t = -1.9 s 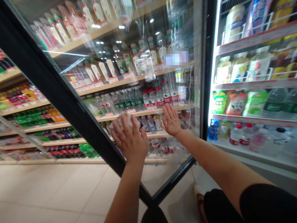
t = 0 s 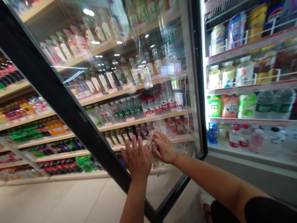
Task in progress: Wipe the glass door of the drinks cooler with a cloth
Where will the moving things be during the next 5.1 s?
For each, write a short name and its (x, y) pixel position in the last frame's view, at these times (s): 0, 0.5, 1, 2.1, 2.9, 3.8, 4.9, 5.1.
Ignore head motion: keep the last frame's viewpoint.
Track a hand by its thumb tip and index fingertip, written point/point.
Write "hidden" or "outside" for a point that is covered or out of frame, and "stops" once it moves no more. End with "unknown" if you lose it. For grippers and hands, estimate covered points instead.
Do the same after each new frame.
small whitish cloth: (152, 142) (157, 124) (163, 115) (166, 109) (180, 104) hidden (169, 122) (166, 130)
right hand: (152, 145)/(150, 135) (161, 124)/(157, 114) (166, 118)/(163, 111) (169, 115)/(164, 105) (181, 103)/(182, 95) unknown

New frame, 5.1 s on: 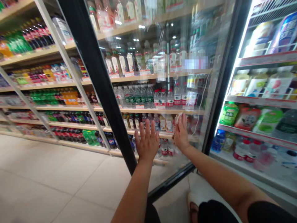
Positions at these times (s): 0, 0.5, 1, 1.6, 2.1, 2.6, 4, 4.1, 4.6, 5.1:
small whitish cloth: (178, 124) (166, 115) (154, 104) (154, 112) (165, 108) (159, 117) (159, 122) (158, 119) (161, 112) (160, 108)
left hand: (157, 133)/(153, 122) (156, 133)/(153, 122) (156, 133)/(153, 122) (159, 139)/(151, 127) (154, 132)/(152, 122) stops
right hand: (177, 124)/(179, 113) (167, 122)/(163, 111) (159, 117)/(151, 106) (161, 124)/(151, 118) (169, 119)/(161, 111) (164, 123)/(154, 116) (161, 126)/(153, 118) (162, 124)/(154, 115) (165, 122)/(157, 113) (165, 119)/(159, 108)

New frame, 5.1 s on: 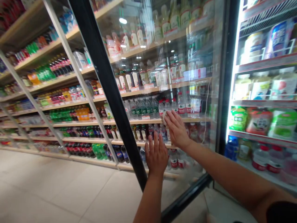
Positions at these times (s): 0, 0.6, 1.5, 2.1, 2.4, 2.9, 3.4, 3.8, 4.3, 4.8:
small whitish cloth: (167, 119) (162, 124) (178, 126) (165, 143) (162, 131) (175, 123) (186, 123) (186, 119) (174, 129) (173, 135)
left hand: (163, 145)/(162, 135) (163, 146)/(161, 136) (163, 145)/(162, 136) (168, 149)/(161, 142) (169, 152)/(160, 141) (164, 146)/(161, 136) (164, 147)/(162, 136) stops
right hand: (172, 129)/(166, 119) (167, 133)/(159, 123) (181, 130)/(177, 121) (169, 147)/(160, 144) (168, 141)/(159, 138) (179, 130)/(173, 122) (186, 125)/(185, 114) (188, 124)/(186, 114) (179, 130)/(174, 122) (176, 138)/(167, 131)

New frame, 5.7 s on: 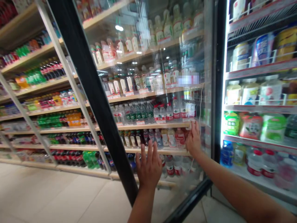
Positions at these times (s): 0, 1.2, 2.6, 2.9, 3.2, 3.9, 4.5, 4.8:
small whitish cloth: (191, 131) (168, 127) (152, 145) (156, 132) (165, 146) (189, 117) (201, 131) (185, 108)
left hand: (157, 154)/(156, 143) (157, 154)/(156, 143) (159, 165)/(154, 155) (158, 161)/(154, 152) (157, 155)/(156, 144) stops
right hand: (191, 129)/(193, 119) (173, 132)/(166, 124) (159, 156)/(149, 153) (164, 145)/(154, 140) (171, 149)/(161, 143) (190, 122)/(189, 111) (203, 123)/(205, 114) (187, 115)/(185, 103)

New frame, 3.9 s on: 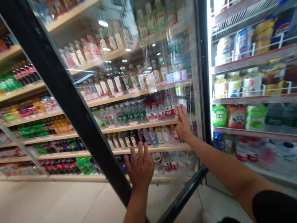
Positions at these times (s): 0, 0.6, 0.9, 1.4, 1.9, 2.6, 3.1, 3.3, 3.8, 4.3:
small whitish cloth: (179, 114) (192, 127) (173, 106) (146, 128) (126, 141) (135, 157) (143, 149) (133, 147) (137, 146) (149, 157)
left hand: (148, 155)/(147, 144) (148, 155)/(146, 144) (148, 155)/(146, 145) (148, 157)/(146, 146) (147, 163)/(144, 157) (150, 178)/(138, 163) (145, 156)/(147, 144) (150, 152)/(152, 142) (149, 151)/(153, 141) (155, 166)/(160, 157)
right hand: (180, 119)/(178, 108) (193, 119)/(195, 109) (176, 112)/(173, 100) (155, 132)/(143, 126) (141, 144)/(127, 143) (144, 169)/(136, 153) (161, 130)/(164, 117) stops

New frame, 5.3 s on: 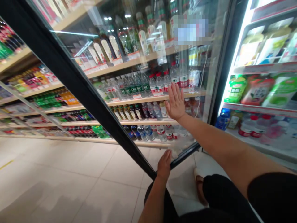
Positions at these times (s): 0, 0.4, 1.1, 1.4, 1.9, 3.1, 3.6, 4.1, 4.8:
small whitish cloth: (168, 155) (146, 116) (144, 104) (151, 113) (149, 109) (146, 93) (137, 96) (109, 85) (155, 99)
left hand: (168, 158)/(175, 149) (156, 125)/(159, 116) (155, 114)/(160, 101) (156, 117)/(164, 107) (151, 108)/(155, 105) (147, 104)/(154, 88) (147, 105)/(152, 92) (131, 102)/(131, 85) (155, 98)/(159, 86)

